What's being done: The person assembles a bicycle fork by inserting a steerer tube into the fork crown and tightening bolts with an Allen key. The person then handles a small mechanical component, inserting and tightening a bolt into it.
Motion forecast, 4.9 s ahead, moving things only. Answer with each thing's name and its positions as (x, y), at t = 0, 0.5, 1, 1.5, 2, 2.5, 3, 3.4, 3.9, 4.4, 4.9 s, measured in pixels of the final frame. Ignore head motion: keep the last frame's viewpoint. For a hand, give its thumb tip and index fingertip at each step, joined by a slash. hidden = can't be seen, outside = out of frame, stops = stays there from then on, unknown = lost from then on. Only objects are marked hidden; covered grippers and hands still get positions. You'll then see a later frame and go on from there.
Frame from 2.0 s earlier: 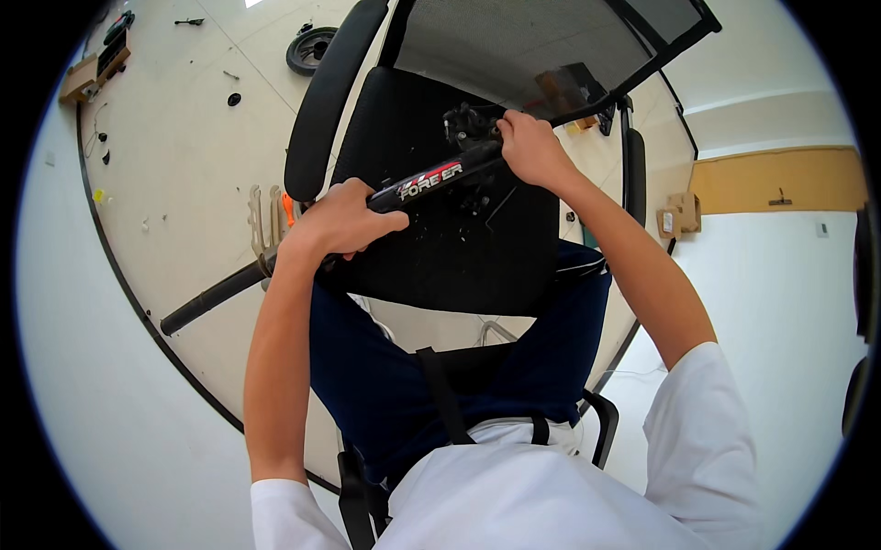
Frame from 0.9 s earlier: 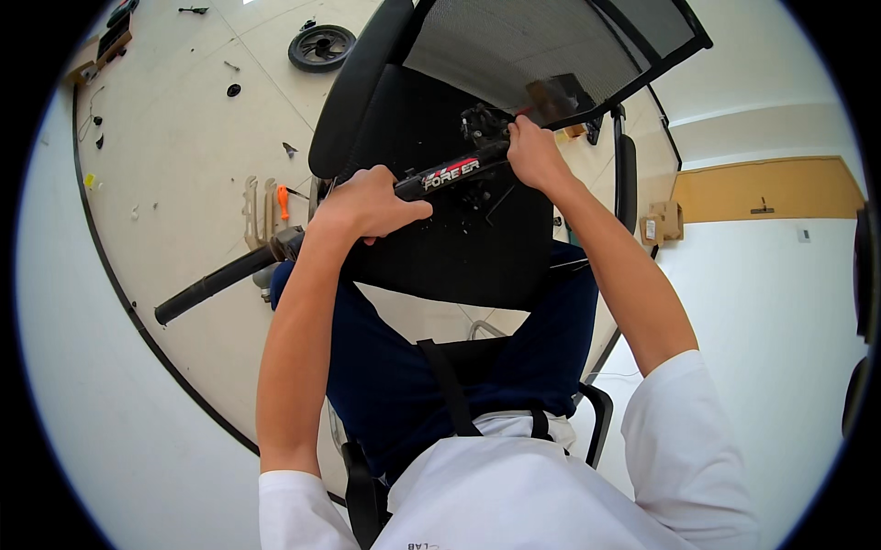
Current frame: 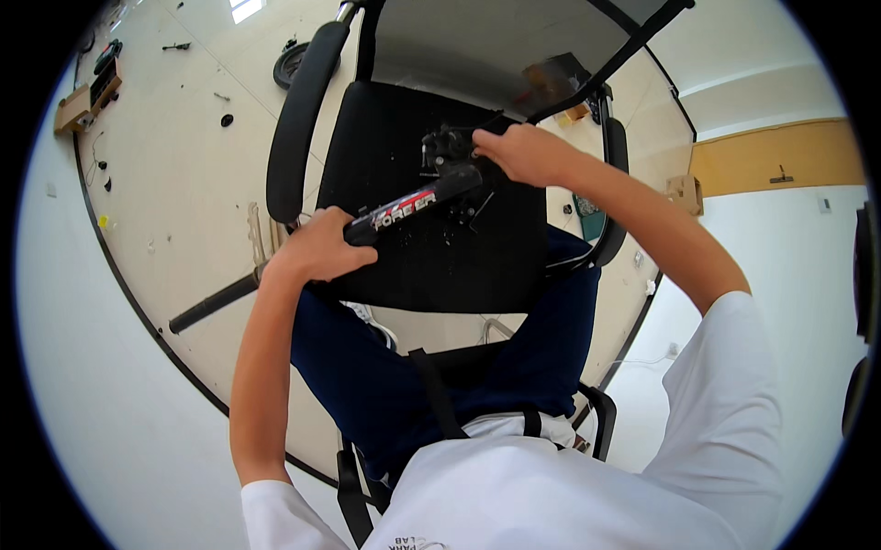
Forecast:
left hand: (367, 252)/(347, 255) (367, 254)/(345, 255) (370, 248)/(351, 253) (369, 249)/(349, 256) (367, 253)/(346, 257) (370, 249)/(349, 255) (367, 249)/(345, 253) (368, 252)/(347, 253) (365, 262)/(347, 262) (392, 222)/(374, 201) (423, 192)/(408, 187)
right hand: (484, 156)/(483, 147) (475, 157)/(489, 166) (479, 144)/(488, 173) (478, 145)/(495, 156) (486, 150)/(503, 153) (477, 150)/(496, 155) (478, 146)/(494, 154) (489, 159)/(509, 160) (482, 158)/(503, 158) (479, 150)/(499, 163) (477, 137)/(496, 146)

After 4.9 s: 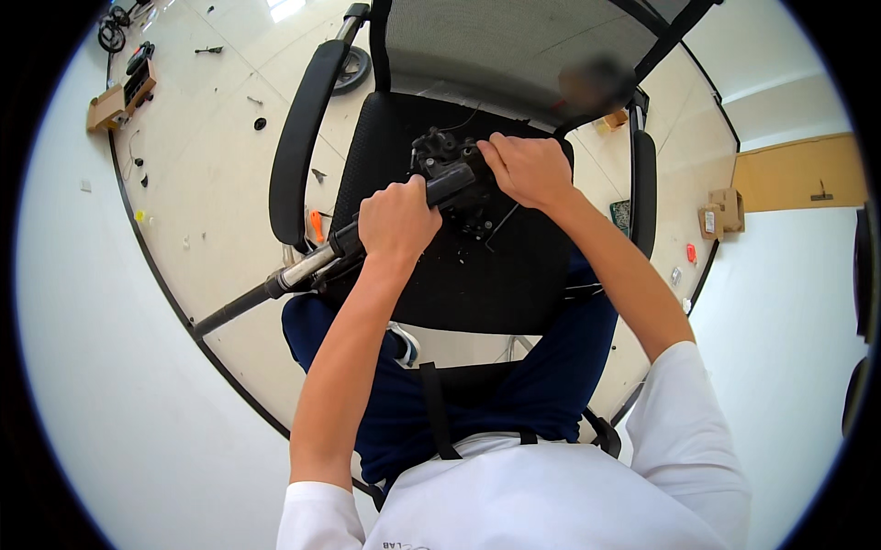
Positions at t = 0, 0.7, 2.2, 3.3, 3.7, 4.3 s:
black bicycle suspension fork: (351, 238) (354, 252) (342, 253) stops
black disc brake caliper: (438, 151) (447, 175) (454, 182) stops
left hand: (428, 205)/(413, 200) (423, 232)/(413, 224) (434, 229)/(431, 231) (437, 223)/(434, 225) (435, 224)/(436, 225) (432, 228)/(426, 225)
right hand: (480, 148)/(502, 156) (478, 152)/(505, 155) (455, 181)/(467, 183) (456, 189)/(466, 186) (454, 192)/(470, 188) (477, 176)/(492, 170)

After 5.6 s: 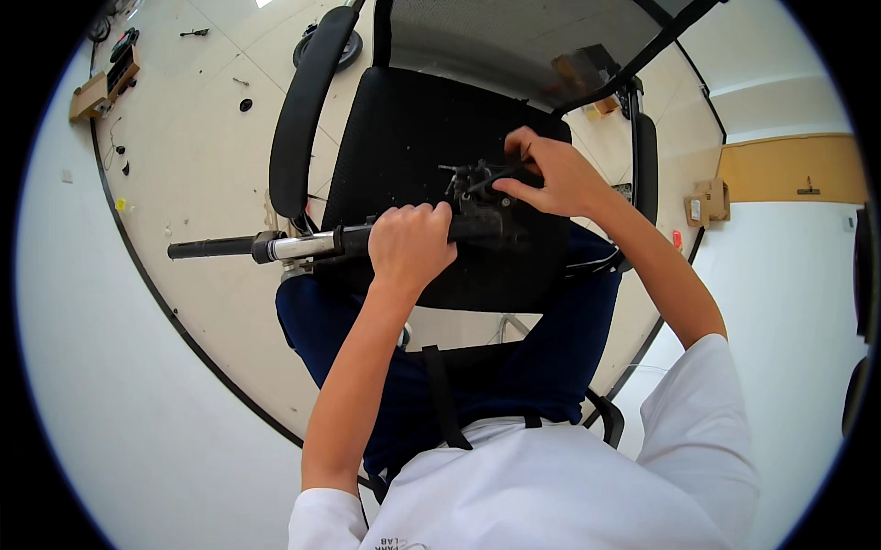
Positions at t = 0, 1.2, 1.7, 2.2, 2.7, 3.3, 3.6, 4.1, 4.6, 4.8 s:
black bicycle suspension fork: (351, 242) (361, 241) (395, 257) stops
black Allen key: (511, 168) (519, 193) hidden hidden hidden hidden hidden hidden hidden hidden
left hand: (437, 236)/(432, 230) (435, 234)/(430, 226) (455, 190)/(458, 180) (459, 194)/(454, 184) (462, 203)/(458, 193) (462, 203)/(456, 195) (462, 207)/(457, 195) (463, 208)/(458, 197) (457, 207)/(459, 192) (464, 207)/(466, 193)
right hand: (498, 188)/(512, 152) (526, 144)/(520, 138) (498, 197)/(501, 189) (492, 202)/(497, 196) (499, 209)/(499, 196) (502, 211)/(501, 203) (502, 211)/(503, 204) (498, 211)/(499, 200) (496, 215)/(505, 212) (499, 215)/(498, 205)

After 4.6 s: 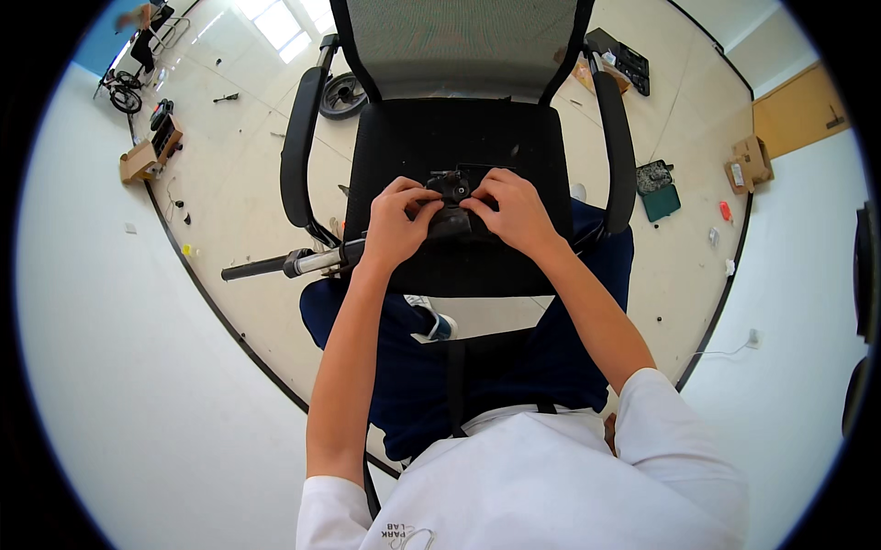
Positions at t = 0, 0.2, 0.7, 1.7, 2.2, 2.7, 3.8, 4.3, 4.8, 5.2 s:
black disc brake caliper: (449, 186) (454, 184) (450, 186) (451, 171) (440, 173) (439, 172) stops
left hand: (437, 206)/(436, 194) (441, 205)/(441, 193) (438, 206)/(439, 195) (437, 183)/(430, 177) (428, 180)/(418, 176) (430, 176)/(418, 175) stops
right hand: (471, 207)/(482, 202) (474, 206)/(472, 197) (472, 204)/(477, 197) (468, 179)/(476, 176) (452, 179)/(462, 173) (458, 179)/(458, 178) stops

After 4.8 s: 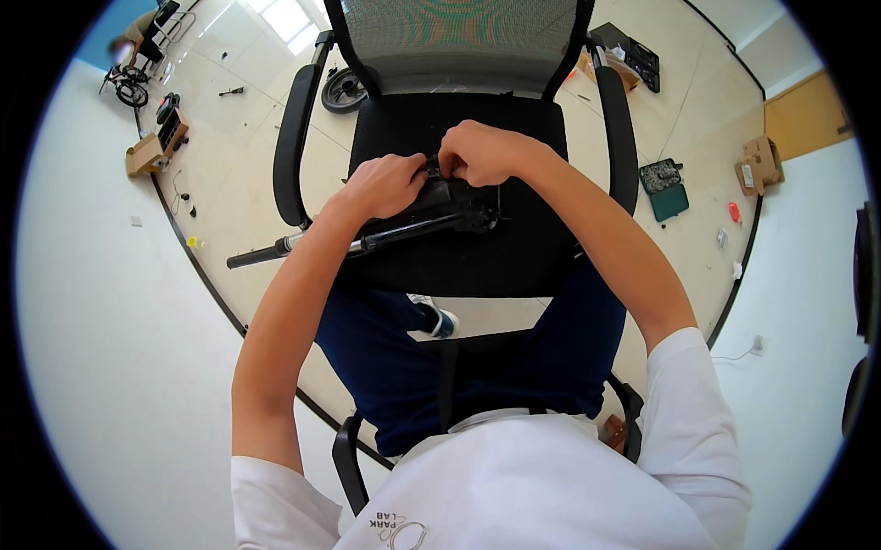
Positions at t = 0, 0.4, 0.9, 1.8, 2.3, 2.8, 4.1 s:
left hand: (425, 173)/(411, 178) (425, 168)/(414, 175) (425, 168)/(409, 176) (413, 161)/(399, 169) (428, 173)/(426, 169) (425, 174)/(420, 165) (444, 161)/(432, 173)
right hand: (458, 176)/(452, 174) (458, 173)/(457, 168) (458, 174)/(460, 170) (451, 174)/(454, 164) (466, 175)/(455, 171) (436, 168)/(465, 166) (486, 158)/(499, 164)

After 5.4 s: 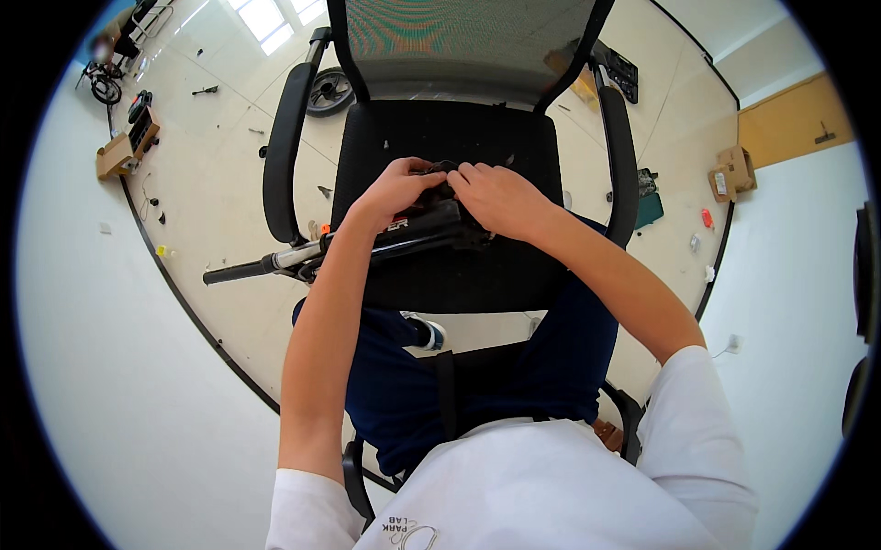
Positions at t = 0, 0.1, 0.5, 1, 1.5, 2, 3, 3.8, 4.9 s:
black bicycle suspension fork: (369, 241) (369, 241) (369, 241) (369, 241) (369, 241) (369, 241) (335, 288) (208, 352) (87, 364)
black disc brake caliper: (439, 177) (434, 176) (438, 181) (427, 180) (408, 163) (412, 150) stops
small metal bolt: hidden hidden hidden (453, 162) (481, 192) (485, 188) hidden hidden hidden
left hand: (441, 177)/(434, 170) (442, 178)/(433, 169) (443, 185)/(433, 173) (421, 183)/(412, 170) (405, 159)/(395, 153) (361, 214)/(349, 196) (342, 281)/(328, 270) (120, 260)/(122, 284) unknown
right hand: (465, 197)/(461, 185) (467, 198)/(459, 186) (466, 199)/(469, 188) (467, 163)/(465, 155) (485, 198)/(484, 190) (481, 210)/(477, 202) (469, 230)/(466, 230) (286, 390)/(270, 338) (325, 432)/(351, 409)

